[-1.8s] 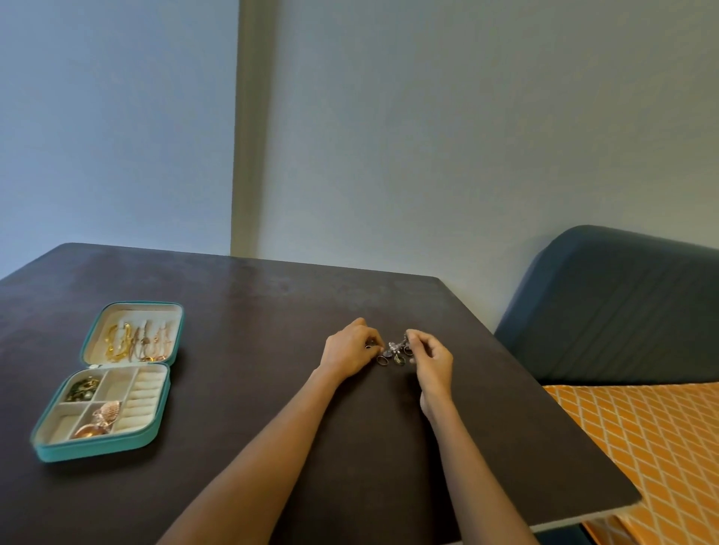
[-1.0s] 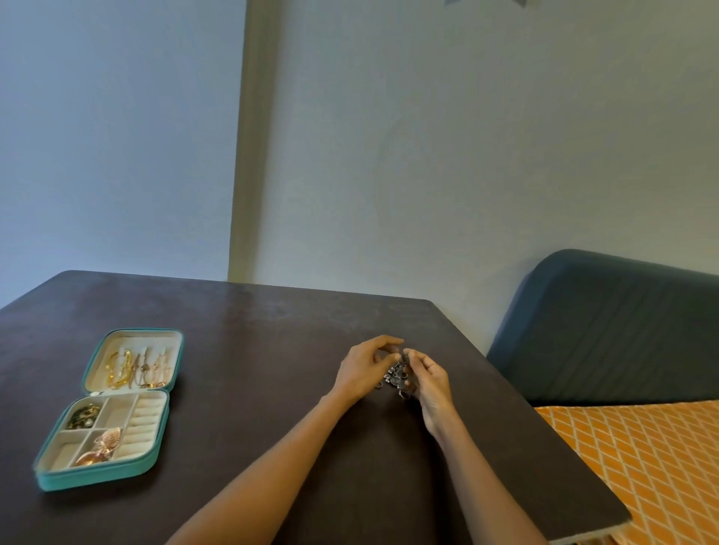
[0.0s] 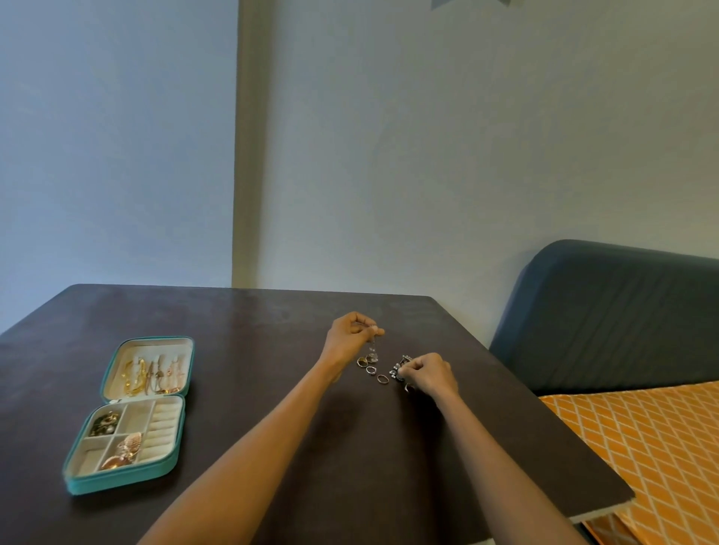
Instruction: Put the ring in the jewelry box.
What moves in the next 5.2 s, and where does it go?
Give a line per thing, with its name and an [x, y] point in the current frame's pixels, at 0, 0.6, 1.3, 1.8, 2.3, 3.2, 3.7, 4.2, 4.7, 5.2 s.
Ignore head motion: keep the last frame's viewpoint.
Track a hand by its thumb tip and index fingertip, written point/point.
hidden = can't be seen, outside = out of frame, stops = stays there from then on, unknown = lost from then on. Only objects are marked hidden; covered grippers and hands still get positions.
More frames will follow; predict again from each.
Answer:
silver dangling earring: [372, 353] [367, 342] [333, 340] [313, 329] [282, 320] [130, 401] [132, 412] [134, 421] stops
silver dangling earring: [400, 370] [386, 349] [349, 332] [321, 320] [301, 312] [170, 366] [149, 385] [138, 412] [137, 419] [137, 419]
left hand: [373, 328]/[373, 328] [369, 323]/[371, 320] [344, 312]/[348, 307] [323, 295]/[330, 297] [289, 287]/[297, 286] [141, 375]/[146, 381] [134, 384]/[136, 390] [114, 364]/[125, 366] [171, 346]/[180, 345] [382, 371]/[386, 361]
right hand: [399, 370]/[399, 374] [392, 330]/[385, 333] [352, 301]/[344, 305] [331, 288]/[328, 286] [309, 288]/[303, 284] [184, 344]/[177, 342] [159, 361]/[149, 363] [146, 387]/[148, 391] [181, 357]/[182, 372] [412, 367]/[406, 365]

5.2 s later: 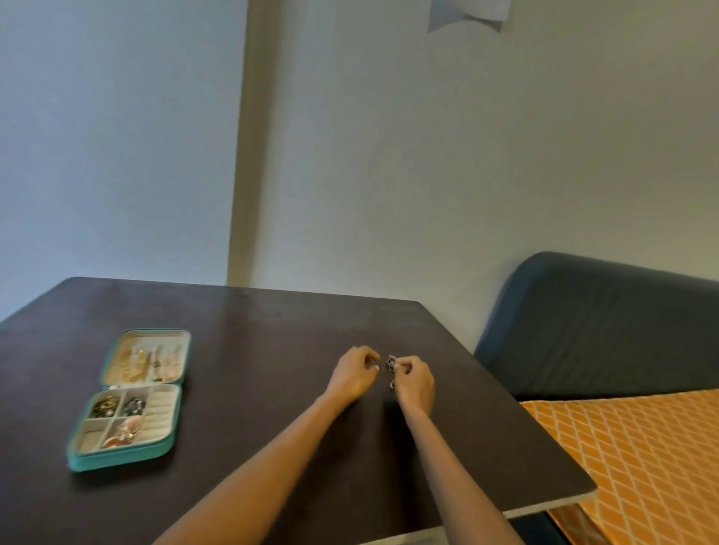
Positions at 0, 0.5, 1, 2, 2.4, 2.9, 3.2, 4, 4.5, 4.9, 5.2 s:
ornate silver earring: [391, 362] [396, 358] [396, 339] [361, 331] [349, 303] [321, 294] [311, 303] [272, 303] [186, 336] [98, 419] [99, 423]
ornate silver earring: [395, 364] [395, 364] [395, 364] [381, 328] [359, 299] [329, 296] [320, 298] [293, 301] [223, 333] [140, 380] [139, 385]
left hand: [371, 367]/[375, 358] [396, 346]/[381, 345] [390, 337]/[393, 336] [358, 327]/[361, 324] [355, 299]/[354, 297] [325, 300]/[322, 301] [314, 301]/[318, 299] [273, 288]/[281, 296] [183, 328]/[191, 325] [109, 404]/[105, 406] [117, 406]/[105, 401]
right hand: [400, 365]/[394, 363] [408, 361]/[405, 357] [415, 359]/[410, 352] [384, 323]/[381, 316] [360, 292]/[365, 284] [329, 290]/[321, 295] [322, 288]/[320, 291] [301, 289]/[287, 287] [221, 325]/[215, 314] [140, 366]/[138, 366] [138, 372]/[135, 370]

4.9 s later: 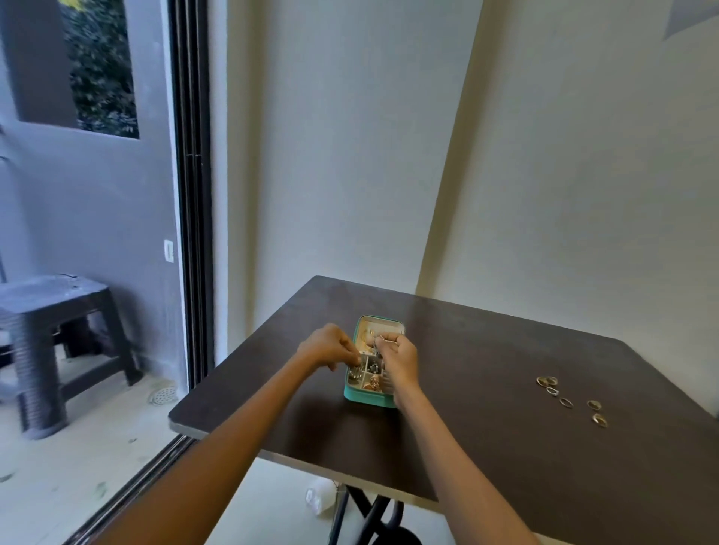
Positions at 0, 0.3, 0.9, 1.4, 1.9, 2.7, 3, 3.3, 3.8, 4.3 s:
ornate silver earring: [379, 349] [380, 353] [368, 370] [364, 372] [381, 352] [364, 377] [351, 381] stops
thin silver ring: [566, 402] [566, 402] [566, 402] [566, 402] [566, 402] [566, 402] [566, 402] [566, 402] [561, 401] [546, 389]
left hand: [359, 362]/[355, 362] [361, 365]/[353, 360] [350, 350]/[349, 353] [355, 343]/[349, 353] [364, 329]/[353, 361] [368, 365]/[362, 364] [386, 341]/[384, 354] [464, 357]/[467, 357] [535, 394]/[546, 385] [540, 385]/[546, 381]
right hand: [378, 340]/[377, 340] [378, 344]/[377, 342] [363, 357]/[367, 354] [363, 354]/[361, 361] [383, 344]/[374, 352] [387, 369]/[375, 363] [399, 350]/[394, 350] [475, 355]/[467, 356] [569, 400]/[564, 393] [548, 389]/[542, 395]

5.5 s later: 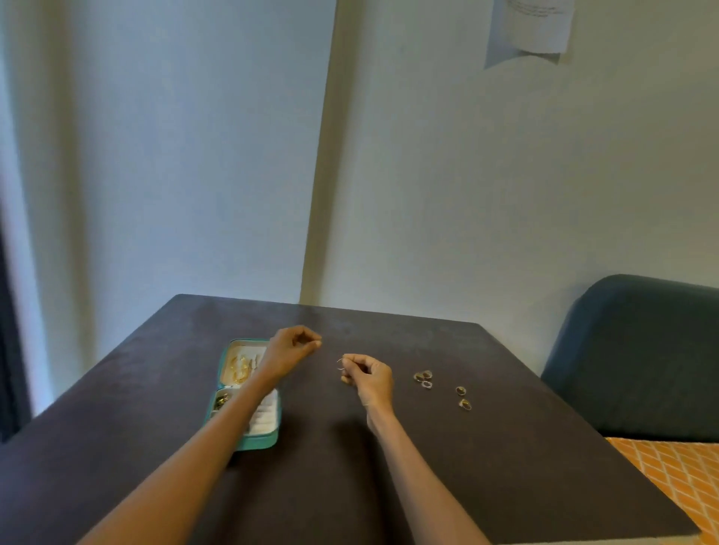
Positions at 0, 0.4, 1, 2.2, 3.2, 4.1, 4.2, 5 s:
thin silver ring: [342, 364] [277, 369] [263, 390] [260, 394] stops
silver band ring: [426, 384] [426, 384] [426, 384] [426, 384] [422, 386] [368, 355] [350, 350] [268, 387]
left hand: [319, 344]/[321, 342] [256, 382]/[260, 377] [256, 396]/[259, 392] [255, 396]/[257, 387] [404, 383]/[410, 374] [365, 350]/[364, 350] [351, 345]/[348, 347] [261, 398]/[268, 375]
right hand: [345, 363]/[342, 359] [279, 364]/[277, 362] [265, 388]/[267, 384] [287, 386]/[267, 385] [427, 393]/[424, 383] [370, 355]/[368, 353] [354, 354]/[354, 348] [269, 393]/[268, 387]

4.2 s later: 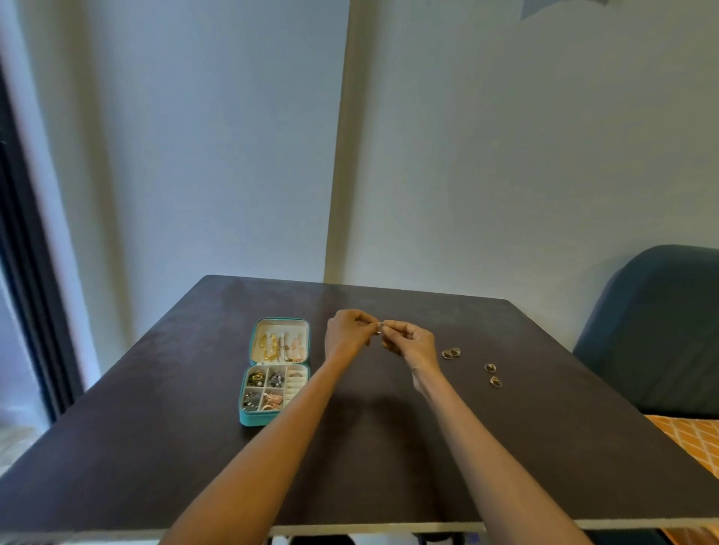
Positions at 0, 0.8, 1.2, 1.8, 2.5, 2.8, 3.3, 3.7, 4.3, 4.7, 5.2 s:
silver band ring: [380, 327] [297, 365] [294, 374] stops
gold ring: [447, 354] [447, 354] [447, 354] [447, 354] [447, 354] [447, 354] [447, 354] [445, 356] [437, 354] [415, 349] [324, 343]
left hand: [380, 322]/[377, 323] [293, 374]/[299, 351] [297, 369]/[304, 332] [299, 365]/[299, 335] [296, 365]/[293, 339] [294, 364]/[294, 341] [408, 348]/[408, 343] [423, 350]/[424, 342] [422, 352]/[422, 348] [412, 341]/[413, 341] [324, 341]/[321, 345]
right hand: [384, 331]/[383, 325] [301, 369]/[300, 364] [298, 378]/[298, 370] [296, 378]/[294, 372] [323, 365]/[300, 372] [322, 361]/[302, 368] [413, 347]/[410, 344] [448, 358]/[445, 355] [443, 352]/[443, 354] [414, 350]/[418, 348] [327, 346]/[323, 337]

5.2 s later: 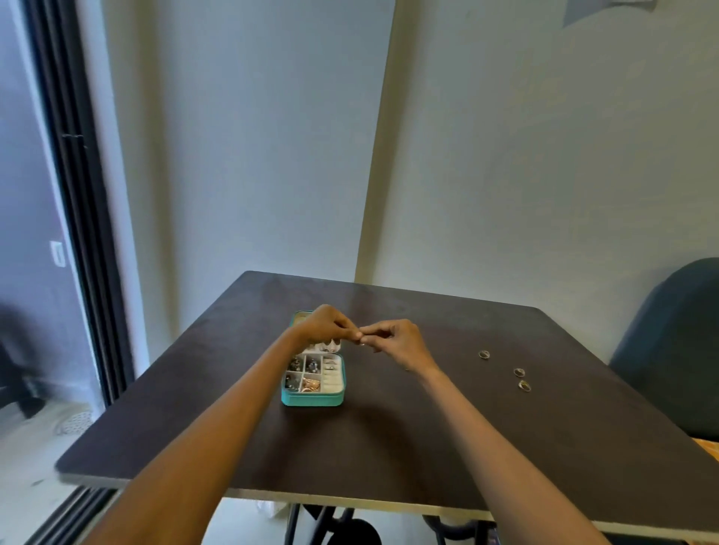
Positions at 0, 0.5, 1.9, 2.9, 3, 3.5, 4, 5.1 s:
gold ring: [359, 336] [331, 363] [334, 371] stops
gold ring: [484, 354] [484, 354] [484, 354] [484, 354] [484, 354] [484, 354] [467, 350] [337, 355]
left hand: [360, 335]/[356, 339] [333, 360]/[338, 334] [332, 367]/[340, 337] [358, 344]/[362, 331] [388, 339]/[389, 330] [469, 353]/[463, 342] [459, 351]/[454, 344] [334, 359]/[340, 343]
right hand: [362, 340]/[359, 331] [335, 367]/[333, 358] [350, 369]/[334, 370] [375, 348]/[363, 345] [399, 339]/[391, 337] [491, 356]/[492, 347] [471, 350]/[471, 347] [342, 363]/[337, 355]

